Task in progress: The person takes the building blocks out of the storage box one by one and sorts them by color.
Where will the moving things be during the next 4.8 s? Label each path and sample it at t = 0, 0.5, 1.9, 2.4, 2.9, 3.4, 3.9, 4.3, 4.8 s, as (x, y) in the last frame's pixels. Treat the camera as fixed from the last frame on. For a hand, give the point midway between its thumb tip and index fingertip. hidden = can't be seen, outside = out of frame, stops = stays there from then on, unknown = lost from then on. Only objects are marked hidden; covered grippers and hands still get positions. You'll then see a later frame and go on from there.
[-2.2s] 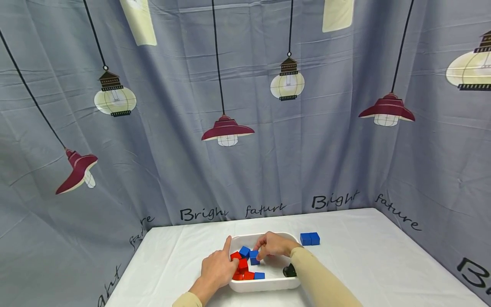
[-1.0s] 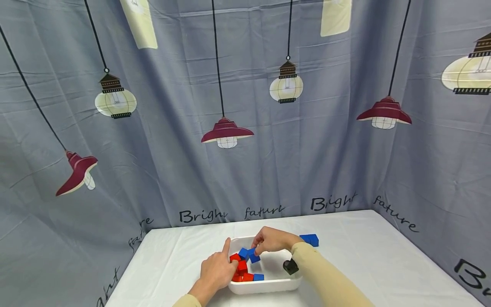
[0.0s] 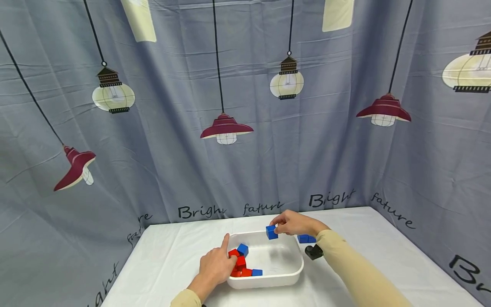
blue cube block: (272, 232) (285, 226) (315, 223) (320, 225) (319, 234) stops
right hand: (278, 231) (291, 224) (324, 222) (330, 224) (328, 232) (326, 234) (326, 233) (325, 232) (315, 228)

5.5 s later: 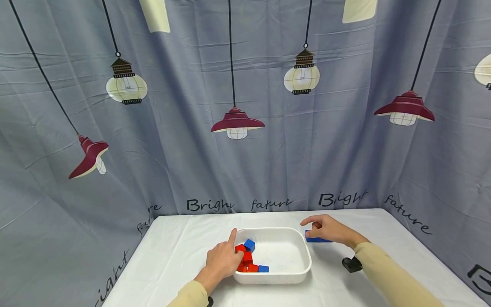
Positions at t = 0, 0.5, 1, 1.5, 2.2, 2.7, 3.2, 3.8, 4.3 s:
right hand: (309, 229) (294, 235) (283, 244) (275, 249) (270, 259) (268, 265) (269, 264) (275, 263) (274, 260)

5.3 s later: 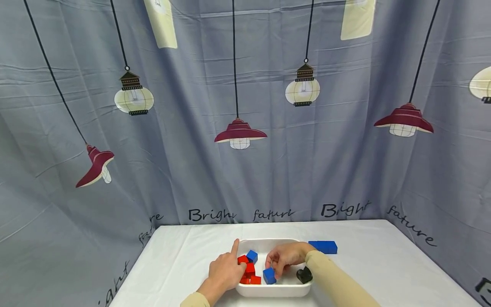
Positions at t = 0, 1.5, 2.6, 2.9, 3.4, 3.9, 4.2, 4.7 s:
blue cube block: (269, 275) (278, 259) (300, 234) (307, 233) (319, 232) (331, 229) (336, 230) (340, 236)
right hand: (279, 274) (285, 257) (307, 232) (315, 231) (328, 231) (341, 229) (346, 230) (350, 236)

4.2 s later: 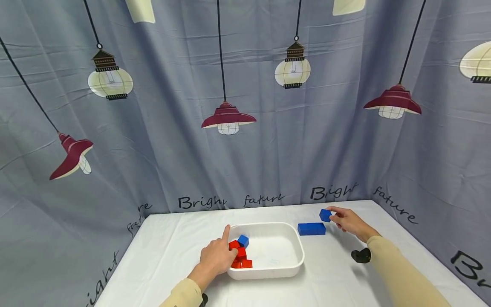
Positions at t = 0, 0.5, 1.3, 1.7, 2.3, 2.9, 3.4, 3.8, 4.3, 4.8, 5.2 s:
blue cube block: (325, 215) (329, 220) (328, 228) stops
right hand: (335, 214) (338, 219) (337, 226) (337, 227) (334, 223) (310, 214) (296, 215) (287, 219) (275, 222) (262, 231) (257, 235)

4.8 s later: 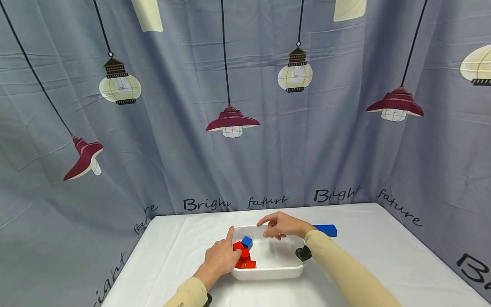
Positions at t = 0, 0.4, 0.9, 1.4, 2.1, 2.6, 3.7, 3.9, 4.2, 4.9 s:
blue cube block: (247, 242) (247, 242) (247, 242) (248, 244) (248, 247) (251, 247) (264, 239) (267, 235) (272, 229) (298, 216)
right hand: (266, 232) (260, 236) (256, 243) (257, 244) (256, 246) (260, 246) (272, 236) (274, 233) (280, 227) (307, 213)

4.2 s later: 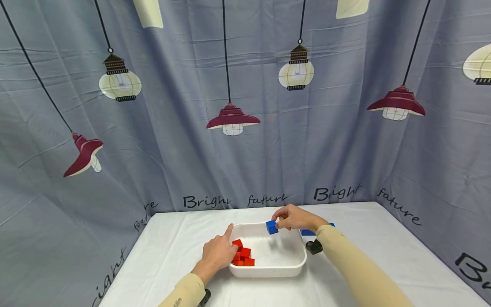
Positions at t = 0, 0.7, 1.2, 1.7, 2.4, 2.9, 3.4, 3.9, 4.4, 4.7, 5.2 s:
blue cube block: (272, 227) (298, 214) (314, 213) (326, 214) (339, 222) (339, 228) stops
right hand: (280, 225) (306, 211) (323, 211) (336, 213) (351, 220) (351, 226) (349, 227) (341, 223) (319, 218) (307, 218) (288, 225)

